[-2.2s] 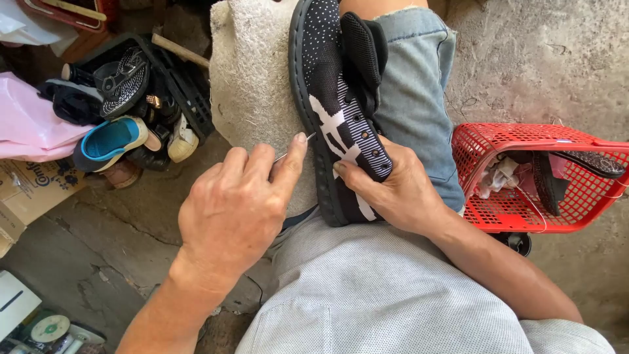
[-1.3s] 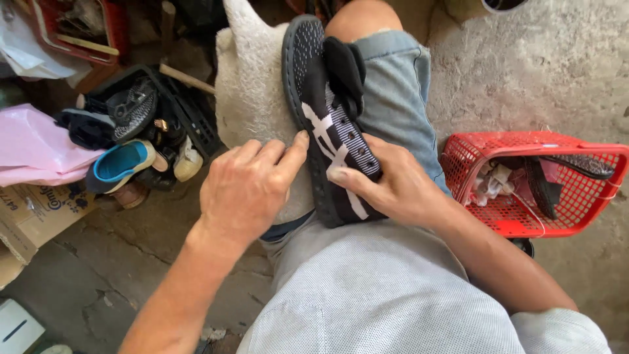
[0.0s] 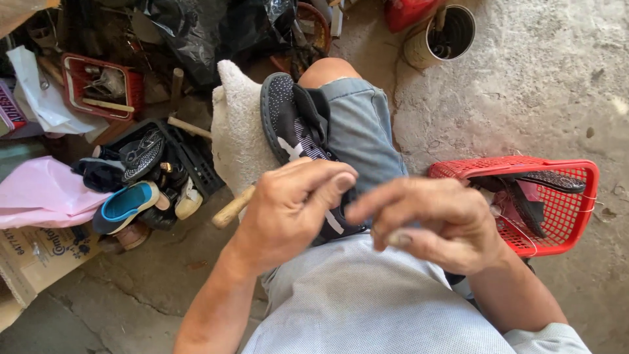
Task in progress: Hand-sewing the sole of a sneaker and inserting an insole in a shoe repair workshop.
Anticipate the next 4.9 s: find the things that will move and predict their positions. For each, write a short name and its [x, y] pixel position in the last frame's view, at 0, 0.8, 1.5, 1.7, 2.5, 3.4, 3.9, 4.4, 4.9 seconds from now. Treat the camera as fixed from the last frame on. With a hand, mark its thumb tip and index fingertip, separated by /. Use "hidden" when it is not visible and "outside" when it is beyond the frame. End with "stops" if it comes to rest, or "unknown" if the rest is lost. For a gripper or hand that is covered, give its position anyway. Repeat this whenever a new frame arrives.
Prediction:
black sneaker with white stripes: [305, 143] [308, 158] [307, 151] [307, 150] [308, 154] [308, 154] [308, 155] [307, 149] [304, 149]
wooden-handled stitching awl: [239, 204] [258, 177] [188, 226] [246, 201] [220, 220] [280, 248] [218, 213] [262, 196] [256, 196]
black sewing thread: hidden hidden [255, 175] [263, 171] hidden hidden [244, 161] stops
left hand: [346, 182]/[353, 178] [263, 177]/[273, 172] [228, 217]/[197, 208] [286, 192]/[257, 149] [250, 210]/[257, 208] [304, 224]/[305, 220] [235, 212]/[224, 194] [259, 212]/[273, 185] [260, 210]/[273, 179]
right hand: [393, 236]/[377, 244] [312, 184]/[315, 170] [335, 181]/[340, 185] [359, 189]/[351, 174] [523, 172]/[508, 169] [486, 220]/[481, 219] [308, 191]/[314, 181] [311, 181]/[315, 190] [308, 183]/[318, 190]

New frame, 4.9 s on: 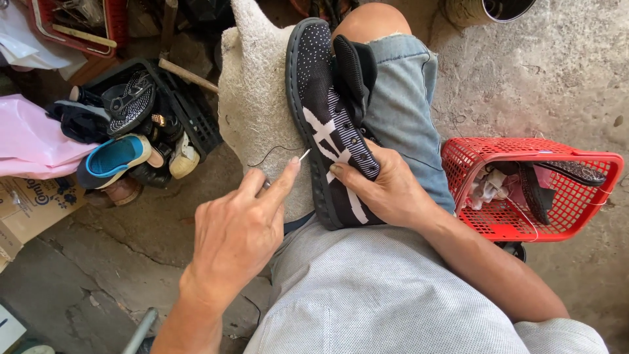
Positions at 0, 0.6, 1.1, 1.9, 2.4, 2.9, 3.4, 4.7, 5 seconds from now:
black sneaker with white stripes: [334, 126] [337, 128] [336, 132] [338, 136] [336, 136] [344, 135] stops
wooden-handled stitching awl: [275, 180] [276, 167] [281, 156] [283, 159] [187, 196] [237, 196] [267, 167] [270, 206] [232, 240]
black sewing thread: [275, 149] [275, 149] [275, 149] [270, 154] [268, 157] [263, 154] [274, 153] hidden [283, 181]
left hand: [277, 194]/[295, 159] [282, 175]/[308, 149] [278, 160]/[292, 156] [297, 158]/[298, 159] [243, 196]/[187, 220] [271, 180]/[265, 199] [301, 147]/[287, 124] [303, 191]/[311, 193] [267, 221]/[270, 218]
right hand: [335, 167]/[346, 176] [360, 178]/[338, 145] [415, 193]/[407, 192] [348, 153]/[338, 156] [355, 171]/[354, 164] [419, 186]/[407, 179] [424, 156]/[398, 152] [488, 148]/[496, 138] [418, 169]/[417, 154]

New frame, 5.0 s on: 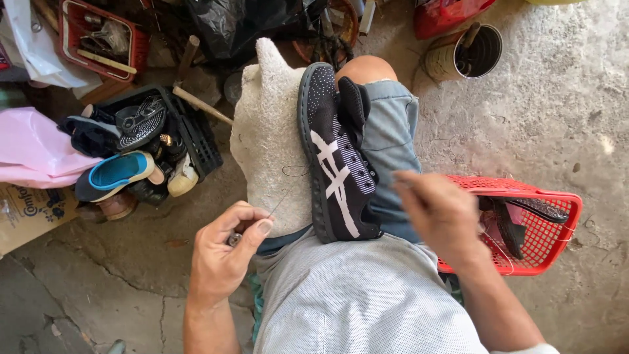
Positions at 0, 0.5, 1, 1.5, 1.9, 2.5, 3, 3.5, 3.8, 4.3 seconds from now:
wooden-handled stitching awl: [234, 238] [237, 234] [274, 197] [261, 203] [286, 205] [270, 188] [286, 204] [293, 210] stops
left hand: [267, 223]/[270, 221] [267, 212]/[270, 205] [301, 177]/[299, 176] [284, 182]/[286, 183] [297, 179]/[301, 171] [283, 171]/[285, 165] [303, 177]/[308, 170] [307, 182]/[311, 169] [308, 181]/[311, 171] [311, 177]/[312, 171]
right hand: [400, 187]/[400, 173] [376, 195]/[373, 186] [391, 191]/[404, 199] [424, 160]/[418, 179] [360, 180]/[350, 156] [365, 192]/[358, 182] [374, 201]/[379, 209] [374, 172]/[365, 162] [365, 189]/[365, 192] [367, 209]/[357, 207]

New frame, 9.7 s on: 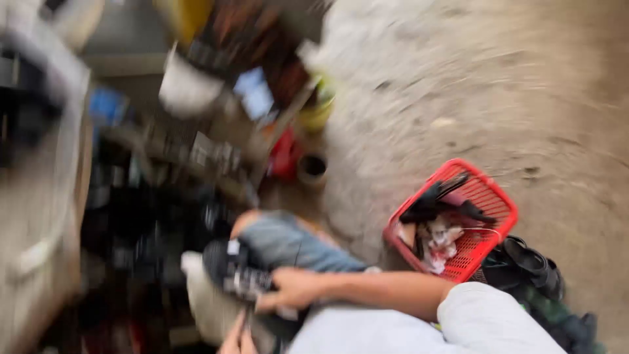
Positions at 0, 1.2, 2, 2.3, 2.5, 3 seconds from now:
left hand: [245, 340]/[244, 322] [241, 318]/[232, 310] [234, 348]/[233, 321] [234, 351]/[234, 321] [234, 350]/[234, 320] [239, 346]/[243, 317]
right hand: [262, 308]/[276, 302] [264, 298]/[263, 302] [264, 298]/[271, 302] [263, 298]/[270, 302] [265, 298]/[272, 303] [262, 300]/[262, 307]

